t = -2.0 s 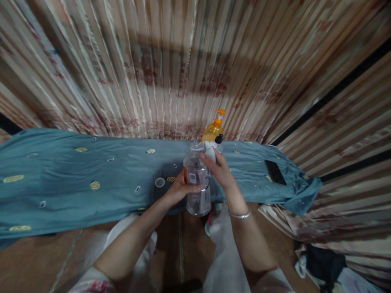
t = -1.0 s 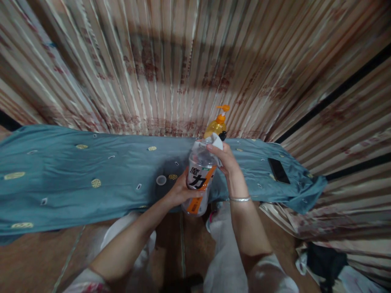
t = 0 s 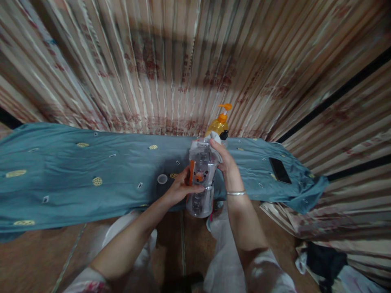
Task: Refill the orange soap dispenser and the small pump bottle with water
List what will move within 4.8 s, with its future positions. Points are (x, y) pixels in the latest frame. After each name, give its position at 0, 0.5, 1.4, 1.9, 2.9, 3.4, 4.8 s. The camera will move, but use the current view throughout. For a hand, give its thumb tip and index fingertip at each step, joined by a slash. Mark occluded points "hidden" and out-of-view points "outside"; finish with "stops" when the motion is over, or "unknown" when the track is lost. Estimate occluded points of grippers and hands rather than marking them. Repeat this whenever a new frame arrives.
clear plastic bottle with orange and black label: (200, 177) (201, 178) (182, 162) (190, 166) (187, 156) (188, 158) (197, 159)
crumpled white tissue: (215, 140) (211, 143) (200, 169) (206, 150) (199, 186) (205, 173) (212, 152)
left hand: (205, 188)/(199, 168) (206, 184)/(196, 162) (189, 165)/(177, 153) (195, 170)/(184, 156) (182, 160)/(175, 153) (196, 171)/(182, 157) (194, 176)/(186, 157)
right hand: (206, 139)/(200, 143) (198, 142)/(199, 146) (194, 167)/(188, 162) (204, 147)/(190, 149) (196, 172)/(191, 171) (196, 166)/(193, 162) (208, 152)/(198, 149)

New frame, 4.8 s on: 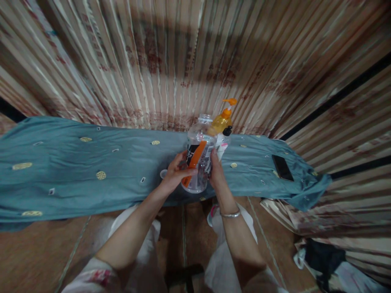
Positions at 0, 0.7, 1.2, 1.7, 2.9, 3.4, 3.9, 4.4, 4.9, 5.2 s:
clear plastic bottle with orange and black label: (199, 155) (197, 156) (196, 154) (188, 148) (166, 139) (170, 143) (174, 147) (178, 150) stops
crumpled white tissue: (215, 146) (217, 138) (213, 141) (201, 174) (191, 174) (194, 181) stops
white bottle cap: (164, 174) (164, 174) (164, 174) (164, 174) hidden (164, 176) (176, 170) (193, 135) (189, 125) (185, 127)
left hand: (196, 171)/(188, 153) (202, 174)/(192, 152) (201, 173)/(192, 151) (196, 164)/(182, 147) (178, 156)/(155, 137) unknown
right hand: (211, 147)/(201, 145) (217, 137)/(207, 126) (211, 133)/(198, 138) (205, 155)/(191, 161) (184, 180)/(192, 168) (164, 180)/(166, 172) (175, 171)/(174, 167) (193, 142)/(191, 132) (194, 137)/(187, 120) (193, 137)/(186, 131)

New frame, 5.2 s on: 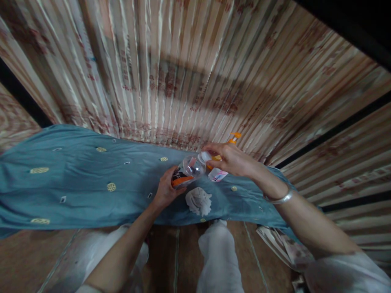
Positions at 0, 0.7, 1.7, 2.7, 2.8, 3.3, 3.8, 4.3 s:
clear plastic bottle with orange and black label: (188, 171) (187, 171) (188, 171) (188, 170) (188, 170) (189, 170) (190, 169) (191, 161)
white bottle cap: (205, 156) (204, 157) (204, 157) (205, 157) (205, 157) (204, 156) (206, 155) (201, 144)
left hand: (184, 187)/(178, 168) (184, 186)/(178, 168) (184, 186)/(179, 168) (185, 185)/(179, 167) (185, 185)/(179, 167) (185, 185)/(179, 167) (187, 184)/(180, 166) (191, 179)/(178, 158)
right hand: (207, 162)/(200, 156) (199, 161)/(200, 155) (201, 162)/(207, 163) (203, 163)/(203, 158) (203, 165)/(200, 154) (200, 160)/(204, 156) (199, 158)/(208, 156) (192, 147)/(201, 142)

